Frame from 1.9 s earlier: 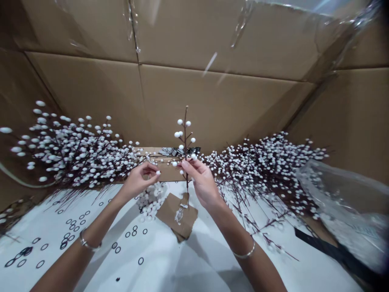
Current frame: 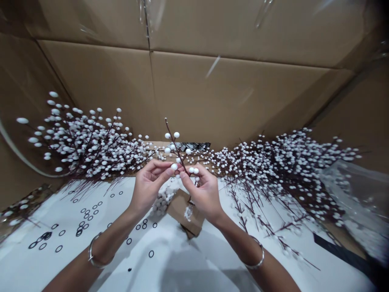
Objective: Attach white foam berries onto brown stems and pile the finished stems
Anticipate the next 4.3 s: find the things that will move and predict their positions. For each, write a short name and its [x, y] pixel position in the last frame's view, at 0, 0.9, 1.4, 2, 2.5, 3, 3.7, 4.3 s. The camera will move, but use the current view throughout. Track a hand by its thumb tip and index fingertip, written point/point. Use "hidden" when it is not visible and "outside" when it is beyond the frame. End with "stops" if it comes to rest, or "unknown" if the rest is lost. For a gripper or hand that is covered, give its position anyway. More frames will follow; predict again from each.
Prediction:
brown stem with white berries: [181, 162] [197, 156] [199, 161] [208, 170] [206, 175] [189, 180] [189, 183] [188, 178]
white foam berry: hidden hidden hidden hidden [167, 168] [175, 170] stops
left hand: [175, 169]/[171, 166] [193, 194]/[198, 198] [191, 190]/[193, 196] [162, 181]/[162, 182] [168, 177]/[168, 177] [178, 172]/[175, 165] [175, 169]/[172, 165] [177, 171]/[172, 167]
right hand: [182, 174]/[181, 171] [192, 161]/[194, 164] [207, 154]/[205, 145] [211, 151]/[212, 150] [206, 154]/[206, 154] [185, 167]/[183, 167] [183, 172]/[188, 176] [184, 173]/[189, 177]

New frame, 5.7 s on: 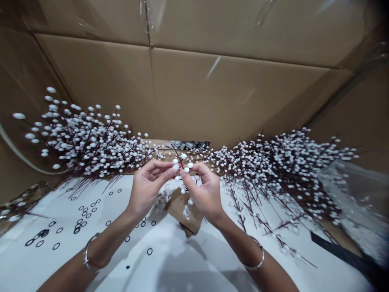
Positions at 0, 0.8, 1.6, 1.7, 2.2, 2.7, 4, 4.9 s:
brown stem with white berries: [185, 177] [185, 182] [202, 185] [200, 185] [203, 194] [191, 202] [190, 205] [194, 189]
white foam berry: hidden hidden hidden hidden [168, 168] [170, 162] [175, 168] [198, 150]
left hand: [176, 170]/[172, 167] [187, 182]/[185, 176] [164, 180]/[166, 180] [166, 181]/[167, 180] [171, 170]/[171, 165] [171, 164]/[170, 157] [176, 172]/[170, 167] [191, 196]/[188, 164]
right hand: [182, 172]/[183, 172] [183, 168]/[185, 167] [210, 151]/[206, 155] [210, 151]/[205, 156] [205, 154]/[203, 161] [183, 170]/[183, 184] [182, 176]/[183, 186] [201, 160]/[197, 171]

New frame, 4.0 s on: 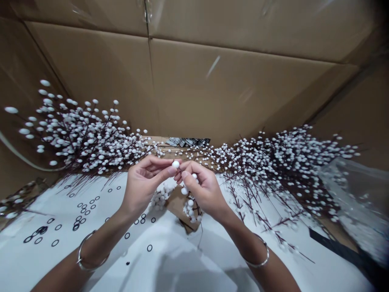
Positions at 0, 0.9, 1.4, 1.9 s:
brown stem with white berries: [191, 203] [195, 186] [145, 135] [104, 128]
white foam berry: [176, 165] [200, 147] [167, 93] hidden
left hand: [176, 168]/[171, 164] [192, 193]/[189, 161] [143, 152]/[145, 147] [114, 141]/[103, 132]
right hand: [183, 172]/[183, 183] [202, 156]/[199, 168] [220, 144]/[214, 137] [217, 150]/[215, 134]

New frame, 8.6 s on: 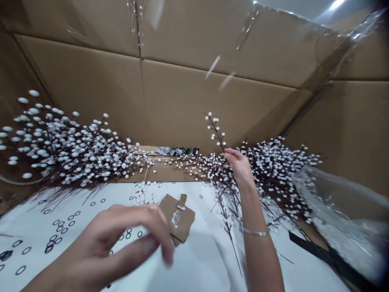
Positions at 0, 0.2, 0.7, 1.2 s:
brown stem with white berries: [221, 141] [194, 144] [169, 136] [169, 133]
left hand: [163, 223]/[170, 236] [174, 189]/[178, 183] [169, 174]/[175, 180] [166, 175]/[173, 181]
right hand: [224, 154]/[223, 151] [191, 162]/[192, 156] [175, 176]/[172, 173] [183, 197]/[188, 200]

